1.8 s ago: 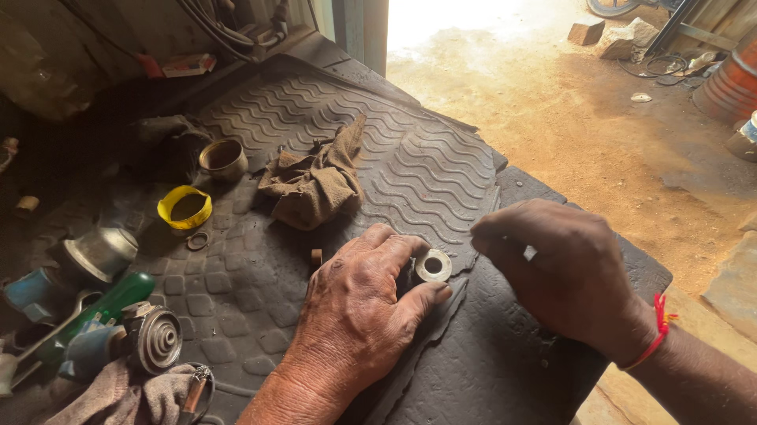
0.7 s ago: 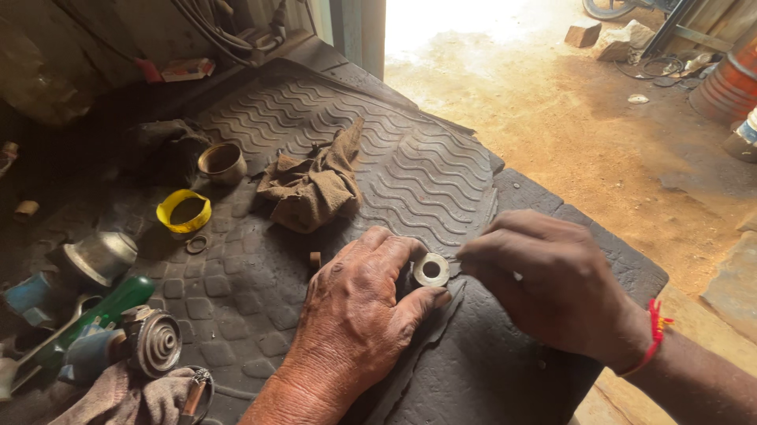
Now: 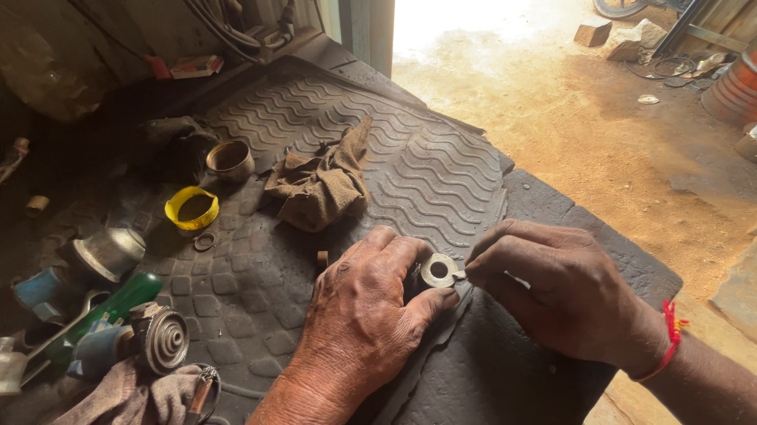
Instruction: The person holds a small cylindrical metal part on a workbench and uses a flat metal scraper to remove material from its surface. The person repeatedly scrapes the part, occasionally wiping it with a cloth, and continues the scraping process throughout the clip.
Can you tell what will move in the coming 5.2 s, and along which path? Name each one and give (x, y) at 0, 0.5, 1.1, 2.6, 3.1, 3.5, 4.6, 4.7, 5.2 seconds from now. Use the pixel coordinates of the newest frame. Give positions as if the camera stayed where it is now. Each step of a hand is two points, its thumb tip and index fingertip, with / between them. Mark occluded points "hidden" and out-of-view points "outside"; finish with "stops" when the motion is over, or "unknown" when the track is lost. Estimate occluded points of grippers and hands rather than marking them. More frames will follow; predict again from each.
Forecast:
small cylindrical metal part: (436, 272) (436, 272) (436, 270) (434, 272) (431, 278) (361, 234) (323, 210) (326, 209) (335, 229)
flat metal scraper blade: (461, 274) (460, 269) (459, 270) (476, 250) (473, 241) (455, 271) (471, 284) stops
brown cloth rag: (321, 183) (321, 183) (321, 183) (321, 183) (321, 183) (321, 183) (353, 208) (372, 211) (381, 186)
left hand: (446, 294)/(425, 257) (441, 295)/(427, 257) (442, 293)/(427, 253) (441, 297)/(421, 249) (443, 297)/(413, 260) (394, 244)/(359, 220) (371, 241)/(350, 223) (372, 238)/(348, 221) (365, 240)/(333, 219)
right hand: (475, 282)/(478, 274) (477, 277)/(478, 271) (474, 284)/(474, 274) (481, 262)/(482, 256) (481, 253)/(480, 240) (451, 252)/(449, 244) (346, 226)/(346, 209) (338, 230)/(350, 214) (381, 138)/(383, 136)

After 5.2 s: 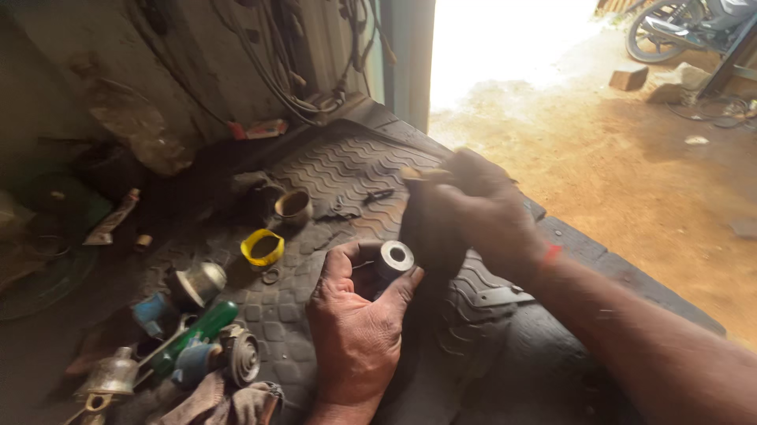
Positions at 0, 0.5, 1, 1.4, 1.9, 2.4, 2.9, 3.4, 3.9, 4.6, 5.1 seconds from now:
small cylindrical metal part: (393, 260) (391, 254) (382, 250) (390, 259) (452, 309) (441, 300) (451, 304) (468, 311) (466, 307) stops
flat metal scraper blade: (504, 296) (504, 296) (504, 296) (504, 296) (504, 296) (504, 296) (504, 296) (511, 306) (502, 294) (482, 302) (472, 298)
brown cloth rag: (431, 224) (406, 231) (416, 212) (440, 207) (468, 221) (482, 217) (380, 205) (355, 241) stops
left hand: (417, 269)/(391, 251) (419, 267)/(400, 249) (357, 243)/(376, 244) (363, 240)/(391, 256) (454, 287)/(437, 311) (439, 278)/(420, 269) (458, 328)/(447, 302) (479, 336)/(456, 295) (484, 324)/(453, 298) (480, 308)/(455, 296) (480, 305)/(452, 293)
right hand: (431, 185)/(432, 184) (397, 243)/(412, 231) (424, 222)/(409, 221) (455, 190)/(447, 177) (451, 199)/(465, 167) (487, 191)/(491, 184) (421, 230)/(410, 184) (519, 318)/(510, 299) (523, 304)/(512, 290) (511, 315)/(499, 299) (508, 314)/(494, 298)

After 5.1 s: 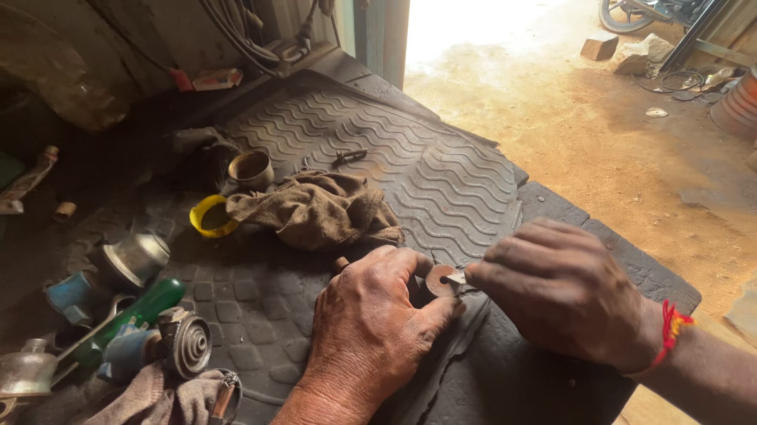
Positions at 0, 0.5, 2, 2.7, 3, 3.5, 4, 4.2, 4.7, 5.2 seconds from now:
flat metal scraper blade: (458, 277) (458, 274) (465, 285) (461, 297) (459, 286) (483, 245) (473, 270) (472, 272) (473, 267) (477, 273)
left hand: (460, 282)/(429, 269) (452, 280)/(426, 272) (452, 291)/(428, 272) (454, 297)/(428, 273) (456, 289)/(428, 273) (462, 313)/(425, 259) (455, 306)/(429, 275) (457, 304)/(430, 276) (465, 297)/(431, 278) (458, 303)/(428, 276)
right hand: (490, 291)/(476, 274) (493, 289)/(476, 271) (484, 301)/(474, 282) (487, 308)/(472, 290) (478, 295)/(471, 286) (500, 252)/(495, 245) (484, 273)/(477, 273) (483, 278)/(475, 274) (479, 273)/(478, 270) (487, 278)/(479, 273)

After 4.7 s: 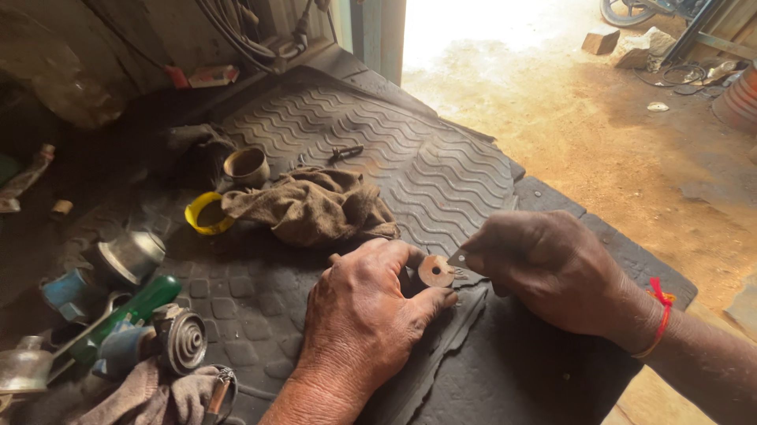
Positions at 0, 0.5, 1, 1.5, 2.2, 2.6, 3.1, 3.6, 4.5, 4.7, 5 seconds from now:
flat metal scraper blade: (460, 259) (463, 264) (461, 275) (473, 246) (465, 264) (462, 258) (463, 258) (459, 261) (464, 265) (466, 270) (467, 258)
left hand: (453, 288)/(420, 271) (446, 294)/(417, 269) (459, 289)/(423, 275) (460, 307)/(424, 253) (460, 295)/(434, 272) (465, 294)/(434, 269) (458, 288)/(432, 267) (463, 283)/(434, 271) (468, 289)/(433, 273) stops
right hand: (467, 265)/(467, 262) (475, 269)/(467, 265) (471, 274)/(466, 269) (481, 250)/(472, 249) (479, 265)/(468, 261) (481, 263)/(461, 253) (476, 265)/(460, 256) (470, 267)/(463, 263) (477, 267)/(466, 261) (475, 269)/(467, 265) (482, 265)/(469, 255)

